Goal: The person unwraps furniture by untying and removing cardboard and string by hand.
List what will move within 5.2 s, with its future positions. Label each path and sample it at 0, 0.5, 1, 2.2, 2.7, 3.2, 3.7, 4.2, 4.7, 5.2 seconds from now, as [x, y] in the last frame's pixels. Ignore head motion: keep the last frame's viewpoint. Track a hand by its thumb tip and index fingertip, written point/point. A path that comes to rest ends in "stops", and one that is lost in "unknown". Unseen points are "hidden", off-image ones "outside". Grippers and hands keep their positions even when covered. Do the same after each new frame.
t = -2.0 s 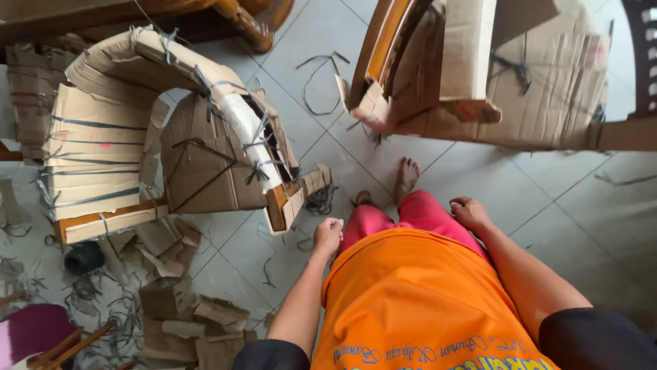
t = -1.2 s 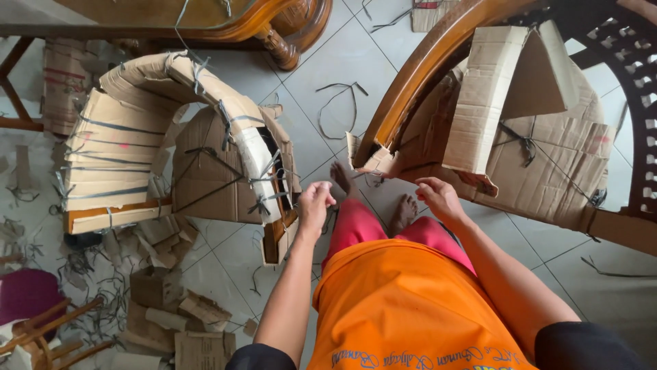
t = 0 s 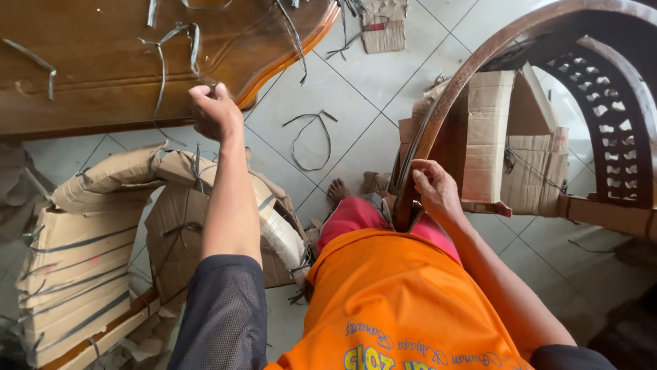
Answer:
grey plastic string: [194, 51] [297, 139] [392, 227] [471, 307] [513, 306] [507, 294] [518, 288] [508, 294] [505, 292] [494, 292]
left hand: [219, 87]/[209, 91] [327, 161]/[327, 166] [376, 223]/[373, 228] [390, 263]/[379, 254] [393, 299]/[384, 294] [398, 308]/[390, 303] [405, 303]/[397, 298] [405, 310]/[397, 303] [395, 326]/[388, 321] [396, 310]/[389, 304]
right hand: [416, 173]/[414, 164] [393, 184]/[403, 147] [440, 246]/[433, 256] [491, 288]/[479, 279] [529, 291]/[517, 285] [524, 293]/[510, 288] [534, 288]/[523, 283] [522, 293]/[511, 289] [517, 294]/[506, 290] [507, 291]/[496, 287]

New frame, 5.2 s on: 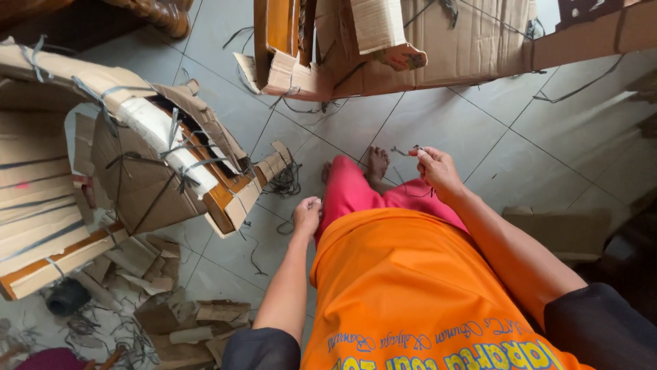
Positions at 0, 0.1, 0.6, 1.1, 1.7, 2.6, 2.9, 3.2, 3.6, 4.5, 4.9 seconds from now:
grey plastic string: [420, 162] [417, 164] [360, 112] [340, 92] [348, 99] [322, 112] [321, 113] [322, 114] [320, 117] stops
left hand: [318, 201]/[317, 199] [317, 200]/[315, 197] [290, 135]/[292, 133] [300, 73]/[298, 68] [273, 77]/[279, 71] [311, 125]/[317, 114] [295, 126]/[303, 118] [312, 126]/[319, 122] [322, 127]/[325, 121] [320, 123]/[316, 110] [318, 116]/[324, 117]
right hand: [421, 152]/[411, 151] [419, 152]/[409, 152] [363, 101]/[356, 100] [313, 59]/[303, 54] [326, 63]/[311, 56] [333, 136]/[324, 136] [330, 139]/[322, 138] [324, 144]/[320, 146] [332, 129]/[329, 123] [336, 127]/[335, 131] [335, 128]/[336, 132]

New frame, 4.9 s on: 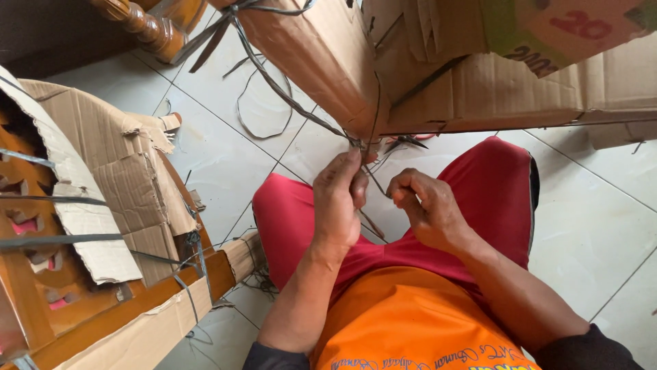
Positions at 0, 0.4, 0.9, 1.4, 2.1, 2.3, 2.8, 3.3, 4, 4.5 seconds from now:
grey plastic string: [370, 164] [371, 146] [376, 142] [371, 141] [351, 124] [348, 123] [354, 116] [368, 135] [369, 138] [360, 146]
left hand: [358, 154]/[372, 158] [361, 149]/[373, 161] [364, 147]/[374, 150] [359, 155]/[353, 143] [318, 146]/[325, 159] [283, 138]/[303, 160] [312, 110]/[319, 126] [351, 134]/[353, 139] [359, 136]/[364, 143] [354, 140]/[360, 143]
right hand: [394, 188]/[394, 197] [410, 138]/[379, 124] [389, 149]/[372, 138] [400, 114]/[390, 126] [403, 90]/[394, 89] [376, 116]/[391, 120] [392, 111]/[399, 123] [387, 152]/[387, 160] [394, 141]/[379, 143] [356, 148]/[348, 138]

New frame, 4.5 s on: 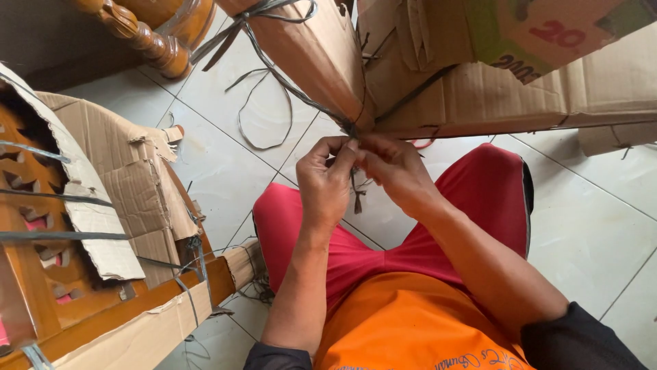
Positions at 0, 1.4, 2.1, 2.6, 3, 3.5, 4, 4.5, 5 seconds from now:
grey plastic string: [356, 149] [363, 147] [359, 140] [359, 133] [356, 128] stops
left hand: [351, 144]/[356, 146] [356, 149]/[367, 140] [357, 146]/[363, 146] [362, 141]/[364, 148] [362, 143]/[366, 151] [364, 142]/[363, 153] [366, 145]/[362, 158] [363, 141]/[361, 152] [360, 145]/[359, 151]
right hand: [353, 151]/[345, 143] [380, 164]/[363, 152] [363, 130]/[359, 141] [365, 129]/[359, 135] [366, 134]/[360, 133] [368, 134]/[364, 132] [367, 140]/[360, 137] [368, 136]/[358, 134] [367, 145]/[359, 139]

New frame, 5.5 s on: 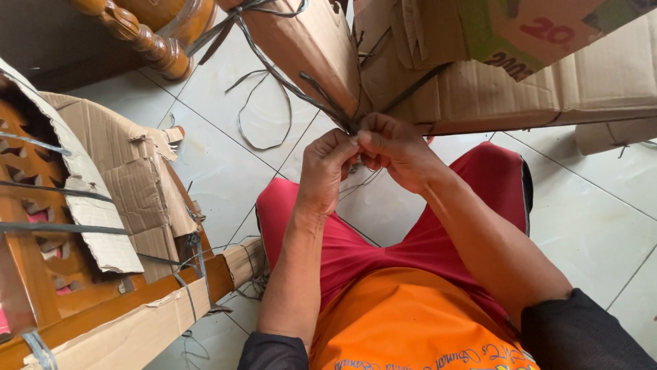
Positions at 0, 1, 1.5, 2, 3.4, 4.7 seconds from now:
left hand: [359, 139]/[356, 150] [358, 142]/[358, 149] [358, 142]/[358, 152] [358, 142]/[354, 153] [335, 156]/[345, 164] [300, 146]/[319, 159]
right hand: [360, 138]/[359, 136] [361, 137]/[354, 136] [366, 141]/[360, 145] [369, 137]/[364, 142] [392, 84]/[402, 86] [399, 100]/[383, 101]

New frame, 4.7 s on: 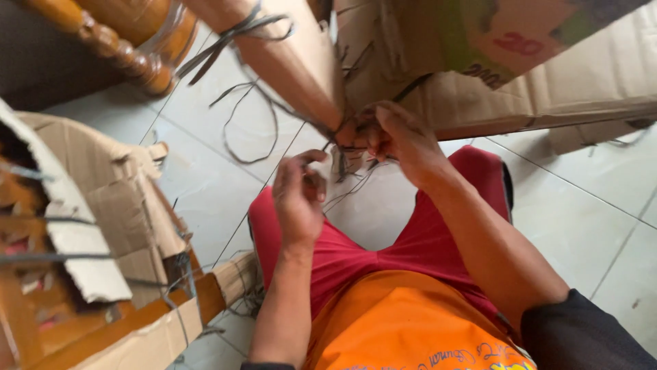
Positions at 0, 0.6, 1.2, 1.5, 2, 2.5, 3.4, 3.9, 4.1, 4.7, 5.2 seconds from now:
grey plastic string: [339, 139] [359, 105] stops
left hand: [287, 159]/[307, 172] [362, 125]/[342, 105] [350, 118]/[334, 101] [354, 119]/[339, 102] [350, 123]/[336, 106] [333, 129]/[309, 100] [273, 137]/[275, 122] [358, 116]/[324, 99] [365, 117]/[331, 102] [383, 113]/[354, 93] [405, 238]/[391, 207]
right hand: [381, 111]/[365, 112] [430, 125]/[427, 119] [435, 175]/[431, 165] [481, 242]/[477, 234] [615, 271]/[612, 260] [560, 198]/[547, 197] [549, 186]/[536, 194] [559, 181]/[545, 189] [565, 183]/[549, 189] [637, 205]/[647, 186] [637, 232]/[642, 215]

